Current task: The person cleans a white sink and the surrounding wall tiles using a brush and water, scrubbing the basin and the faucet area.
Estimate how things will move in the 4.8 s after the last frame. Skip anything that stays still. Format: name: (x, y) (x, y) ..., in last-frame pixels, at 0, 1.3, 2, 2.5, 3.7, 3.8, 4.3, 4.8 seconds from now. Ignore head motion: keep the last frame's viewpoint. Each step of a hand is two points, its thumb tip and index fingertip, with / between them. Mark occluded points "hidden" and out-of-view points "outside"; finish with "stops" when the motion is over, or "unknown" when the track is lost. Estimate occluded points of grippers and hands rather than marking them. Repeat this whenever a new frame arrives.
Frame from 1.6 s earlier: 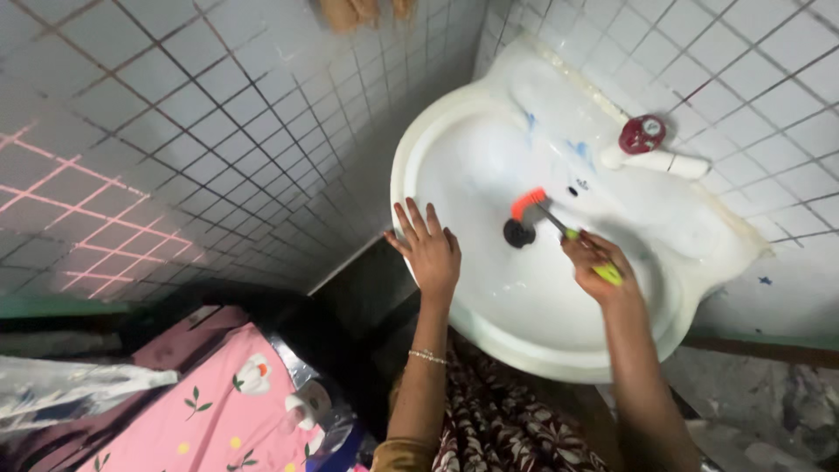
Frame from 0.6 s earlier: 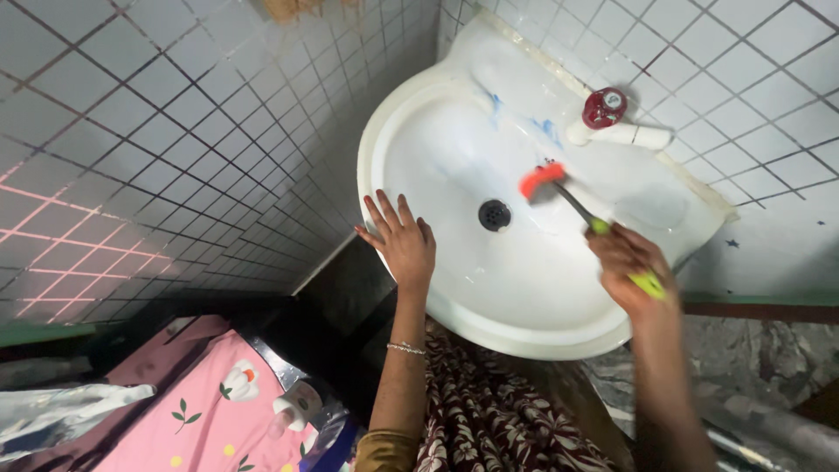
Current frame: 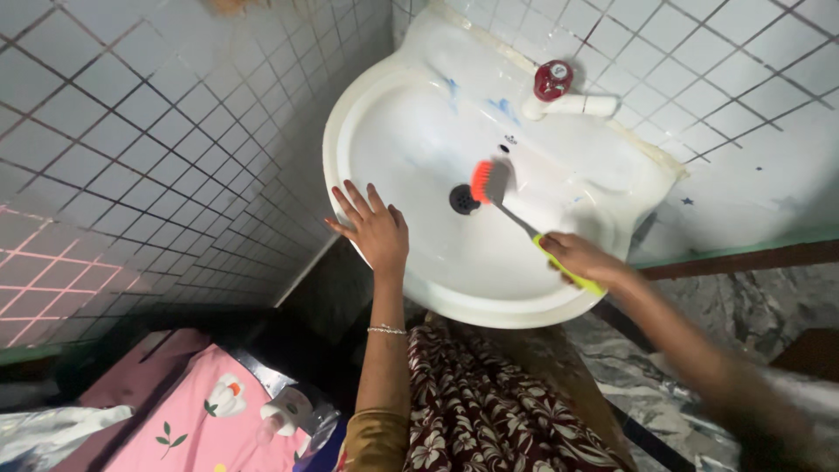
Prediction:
scrub brush with orange bristles and green handle: (530, 231) (556, 193) (526, 207) (558, 215) (583, 184) (548, 146) (540, 226) (521, 207)
right hand: (544, 246)/(542, 252) (565, 190)/(553, 184) (532, 209)/(525, 199) (557, 228)/(546, 220) (598, 152)/(581, 161) (586, 146)/(560, 157) (552, 236)/(548, 229) (538, 218)/(516, 224)

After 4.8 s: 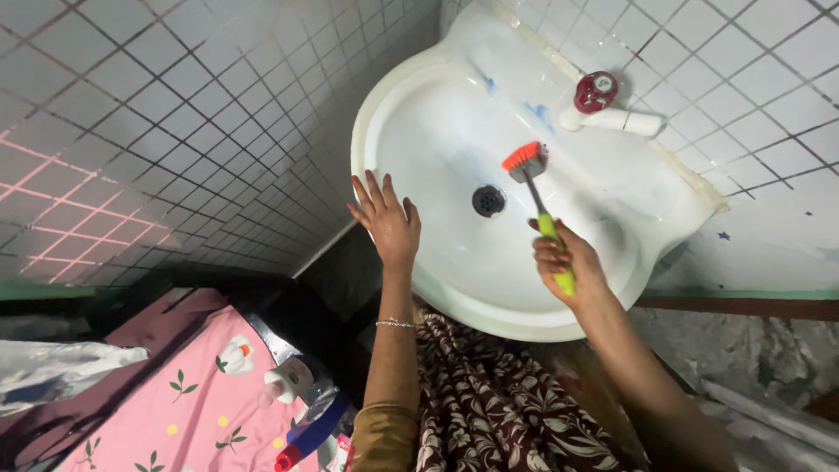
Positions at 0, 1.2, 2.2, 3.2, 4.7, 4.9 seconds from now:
scrub brush with orange bristles and green handle: (541, 212) (523, 245) (581, 148) (547, 170) (554, 173) (588, 185)
left hand: (405, 201)/(385, 177) (409, 203)/(390, 179) (404, 203)/(386, 179) (476, 194)/(471, 166) (558, 179)/(540, 170) (598, 191)/(570, 185)
right hand: (558, 225)/(534, 229) (521, 271)/(527, 279) (595, 172)/(609, 171) (548, 204)/(549, 192) (558, 214)/(554, 213) (607, 235)/(602, 225)

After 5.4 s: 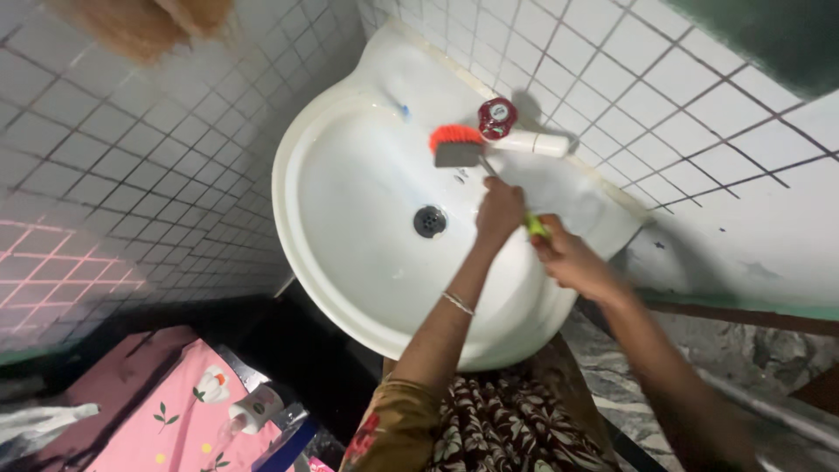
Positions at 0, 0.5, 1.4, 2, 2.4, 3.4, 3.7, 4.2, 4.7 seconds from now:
scrub brush with orange bristles and green handle: (506, 194) (533, 200) (553, 204) (492, 207) (488, 217) (427, 143) (424, 108) (439, 80) (420, 65)
left hand: (514, 189)/(491, 188) (543, 190)/(517, 196) (560, 197)/(538, 206) (496, 207)/(474, 202) (491, 199)/(479, 197) (431, 143)/(435, 153) (324, 91)/(354, 78) (429, 21)/(435, 43) (395, 13)/(410, 17)
right hand: (534, 243)/(533, 231) (580, 240)/(577, 224) (595, 251)/(600, 232) (510, 264)/(516, 246) (505, 253)/(494, 253) (426, 159)/(401, 113) (423, 104)/(427, 105) (437, 81)/(437, 81) (452, 59)/(442, 55)

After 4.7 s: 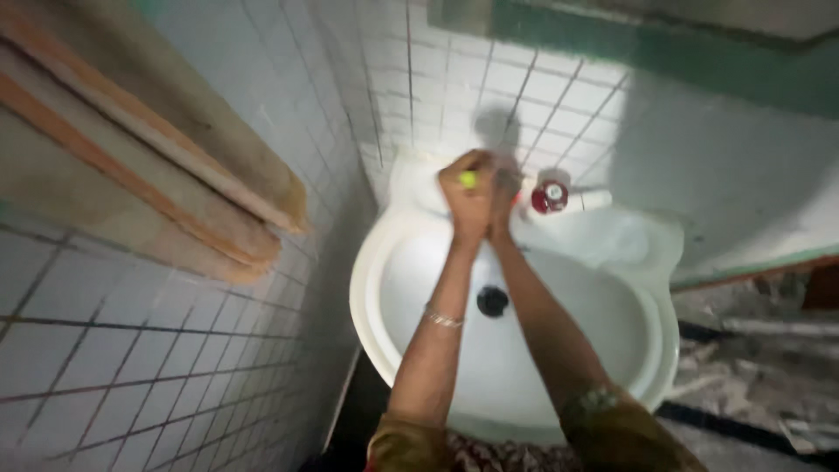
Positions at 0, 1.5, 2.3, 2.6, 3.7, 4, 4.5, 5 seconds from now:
scrub brush with orange bristles and green handle: (488, 185) (543, 211) (470, 285) (457, 271) (450, 332) (470, 282) (490, 286) (480, 284)
left hand: (482, 158)/(491, 157) (593, 181)/(584, 190) (468, 309)/(485, 304) (438, 293)/(461, 298) (494, 343)/(496, 342) (524, 290)/(520, 293) (550, 303)/(547, 298) (523, 274)/(520, 278)
right hand: (496, 170)/(484, 169) (537, 212)/(526, 218) (445, 272)/(458, 278) (429, 263)/(448, 271) (405, 334)/(413, 328) (443, 271)/(437, 271) (465, 283)/(450, 278) (459, 290)/(452, 284)

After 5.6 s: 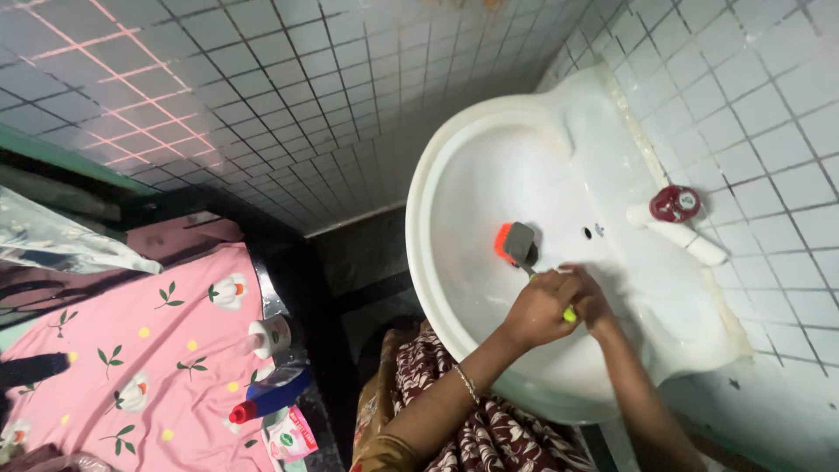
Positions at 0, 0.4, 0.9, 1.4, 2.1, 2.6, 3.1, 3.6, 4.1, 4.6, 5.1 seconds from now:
scrub brush with orange bristles and green handle: (537, 279) (580, 277) (603, 255) (627, 190) (672, 311) (675, 343) (670, 373) (724, 354) (781, 388) (747, 364) (708, 378)
left hand: (585, 306)/(580, 287) (499, 262)/(480, 218) (458, 236)/(436, 207) (457, 236)/(436, 211) (462, 237)/(443, 213) (462, 236)/(441, 212) (459, 237)/(439, 213) (457, 237)/(437, 212) (455, 238)/(437, 213) (454, 237)/(433, 213) (448, 234)/(427, 212)
right hand: (551, 294)/(545, 270) (587, 290)/(596, 297) (609, 254)/(614, 249) (666, 224)/(634, 204) (696, 320)/(654, 298) (686, 362)/(664, 341) (699, 385)/(661, 356) (759, 401)/(743, 364) (779, 426)/(782, 403) (799, 427)/(765, 372) (731, 401)/(711, 363)

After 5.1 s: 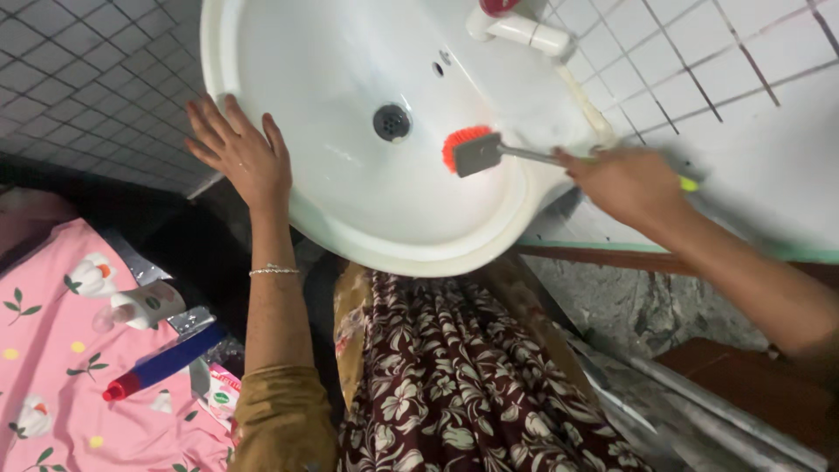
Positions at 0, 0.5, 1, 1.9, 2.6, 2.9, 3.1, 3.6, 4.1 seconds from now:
scrub brush with orange bristles and green handle: (564, 161) (618, 165) (547, 182) (496, 171) (419, 190) (394, 177) (396, 163) (334, 125) (432, 191)
left hand: (265, 116)/(227, 97) (264, 116)/(225, 99) (259, 122)/(220, 105) (257, 121)/(219, 104) (242, 122)/(214, 111) (234, 127)/(210, 119) (241, 139)/(217, 130) (298, 170)/(258, 154) (239, 122)/(200, 100)
right hand: (586, 173)/(564, 146) (632, 190)/(659, 186) (557, 192)/(574, 185) (502, 169)/(511, 175) (424, 191)/(436, 195) (404, 182)/(417, 184) (404, 170)/(413, 168) (338, 130)/(359, 137) (433, 189)/(450, 194)

